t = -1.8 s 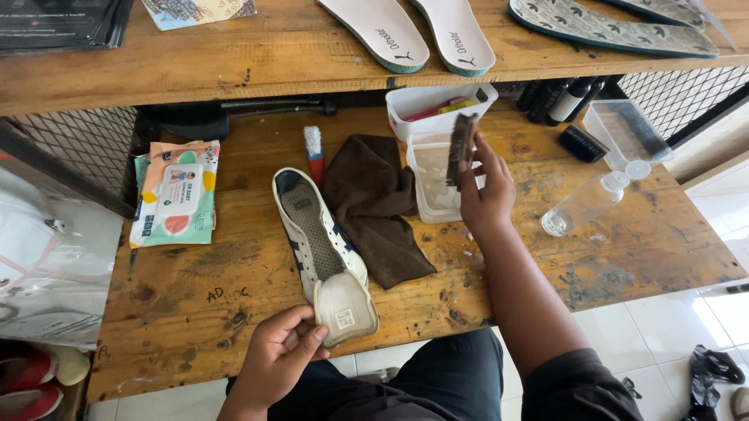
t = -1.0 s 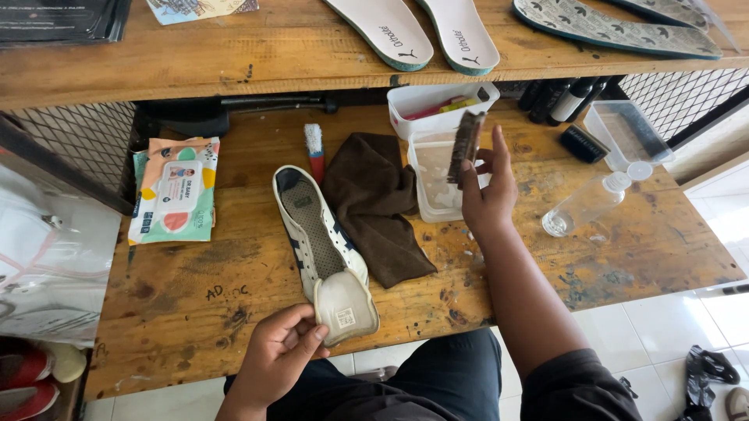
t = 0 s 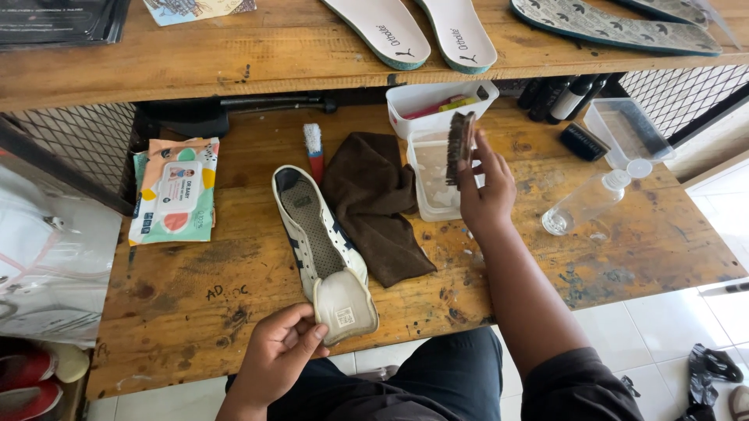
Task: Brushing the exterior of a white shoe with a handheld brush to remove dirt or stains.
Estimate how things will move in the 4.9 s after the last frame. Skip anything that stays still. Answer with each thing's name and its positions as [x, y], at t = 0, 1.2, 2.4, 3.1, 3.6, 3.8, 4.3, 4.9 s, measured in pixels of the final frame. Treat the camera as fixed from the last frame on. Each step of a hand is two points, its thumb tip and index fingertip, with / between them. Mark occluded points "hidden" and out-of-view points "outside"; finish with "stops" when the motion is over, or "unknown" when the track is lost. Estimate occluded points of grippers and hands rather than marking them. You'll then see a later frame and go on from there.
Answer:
right hand: [464, 164]/[479, 133] [468, 164]/[497, 128] [464, 165]/[478, 136] [467, 163]/[478, 135] [467, 164]/[489, 131] [468, 164]/[491, 130] stops

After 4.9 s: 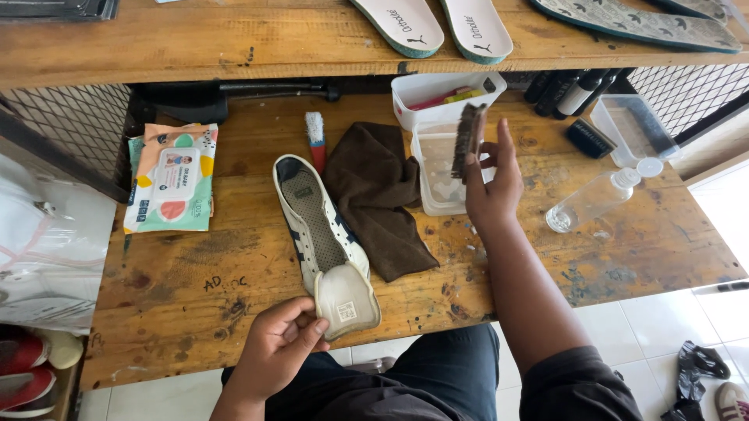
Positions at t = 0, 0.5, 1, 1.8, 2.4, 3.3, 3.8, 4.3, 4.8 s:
right hand: [473, 159]/[505, 122] [471, 158]/[483, 131] [473, 158]/[497, 125] [470, 157]/[483, 130] [468, 158]/[481, 133] [473, 157]/[483, 132] [472, 158]/[493, 128] [469, 158]/[479, 134] [473, 158]/[494, 125]

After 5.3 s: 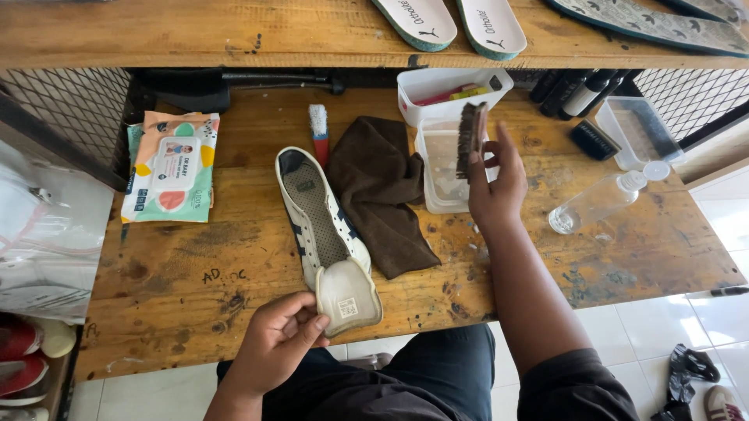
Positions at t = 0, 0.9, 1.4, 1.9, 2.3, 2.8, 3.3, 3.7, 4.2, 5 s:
right hand: [476, 157]/[502, 124] [474, 157]/[485, 133] [478, 155]/[503, 123] [476, 158]/[499, 126] [478, 157]/[504, 123] [475, 157]/[488, 129] [477, 157]/[488, 132] [475, 157]/[485, 133] [479, 157]/[510, 122] [479, 156]/[505, 121]

